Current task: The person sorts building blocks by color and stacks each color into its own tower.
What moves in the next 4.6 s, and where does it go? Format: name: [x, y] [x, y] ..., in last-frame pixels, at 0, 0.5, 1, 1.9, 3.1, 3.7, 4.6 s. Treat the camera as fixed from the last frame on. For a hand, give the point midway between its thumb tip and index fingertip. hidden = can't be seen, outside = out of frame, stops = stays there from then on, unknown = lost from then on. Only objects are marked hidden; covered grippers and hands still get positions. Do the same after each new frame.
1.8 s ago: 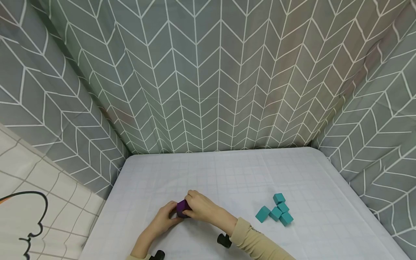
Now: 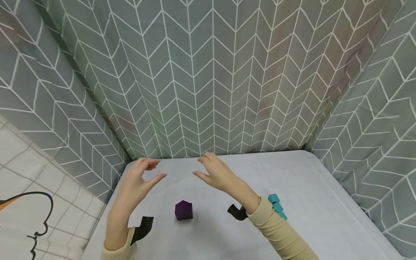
teal cube: [274, 199] [274, 199] [274, 199] [272, 200] [249, 183] [230, 208] [221, 223]
left hand: [161, 172] [231, 181] [261, 194] [269, 201] [247, 185] [228, 211] [219, 227]
right hand: [195, 169] [253, 174] [271, 197] [271, 205] [247, 188] [227, 214] [219, 230]

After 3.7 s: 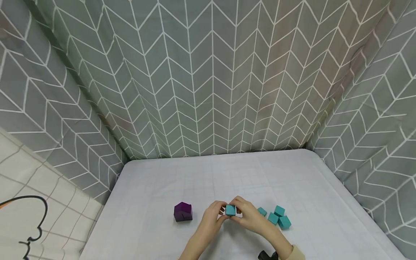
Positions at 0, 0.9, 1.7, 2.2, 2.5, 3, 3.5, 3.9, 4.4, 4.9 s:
teal cube: [231, 210] [221, 224] stops
left hand: [228, 214] [219, 230] stops
right hand: [228, 217] [219, 233] [218, 233] [221, 218] [239, 201] [274, 204] [277, 212] [277, 212] [277, 213] [277, 208]

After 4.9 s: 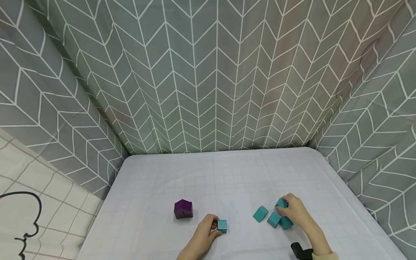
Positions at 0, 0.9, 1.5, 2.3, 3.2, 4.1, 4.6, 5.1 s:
teal cube: [281, 204] [243, 213] [232, 223] stops
right hand: [279, 208] [238, 218] [226, 228] [224, 231] [225, 228] [268, 211] [274, 222] [272, 225]

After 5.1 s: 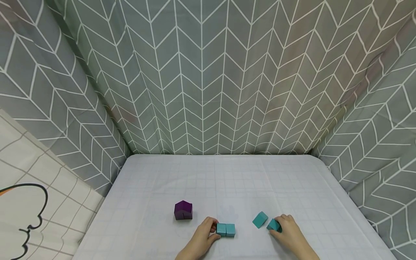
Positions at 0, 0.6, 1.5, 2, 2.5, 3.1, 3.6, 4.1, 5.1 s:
teal cube: [274, 225] [274, 225] [245, 204] [225, 217] [220, 224] stops
right hand: [272, 231] [273, 230] [243, 207] [223, 221] [218, 228] [219, 228] [219, 228] [221, 226] [284, 225]

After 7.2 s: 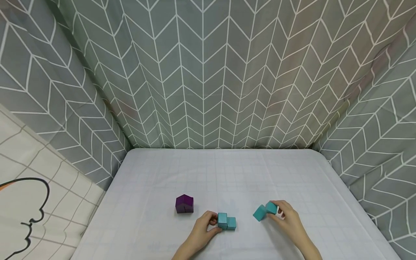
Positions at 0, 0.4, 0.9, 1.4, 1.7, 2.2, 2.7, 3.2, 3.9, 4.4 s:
teal cube: [272, 208] [248, 212] [236, 218] [233, 218] stops
right hand: [270, 212] [245, 216] [232, 221] [229, 221] [229, 221] [230, 220] [250, 203] [258, 208] [262, 219] [263, 219]

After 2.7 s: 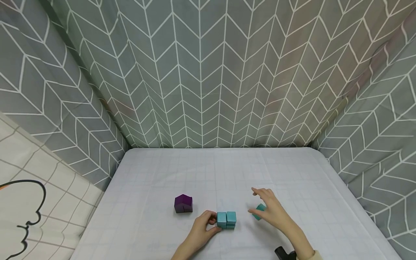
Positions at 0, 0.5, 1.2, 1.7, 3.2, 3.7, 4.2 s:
teal triangular block: [259, 212] [259, 212] [261, 215] [260, 214] [238, 198] [226, 212] [226, 215]
right hand: [249, 202] [257, 207] [261, 218] [262, 218] [240, 203] [228, 216] [226, 219]

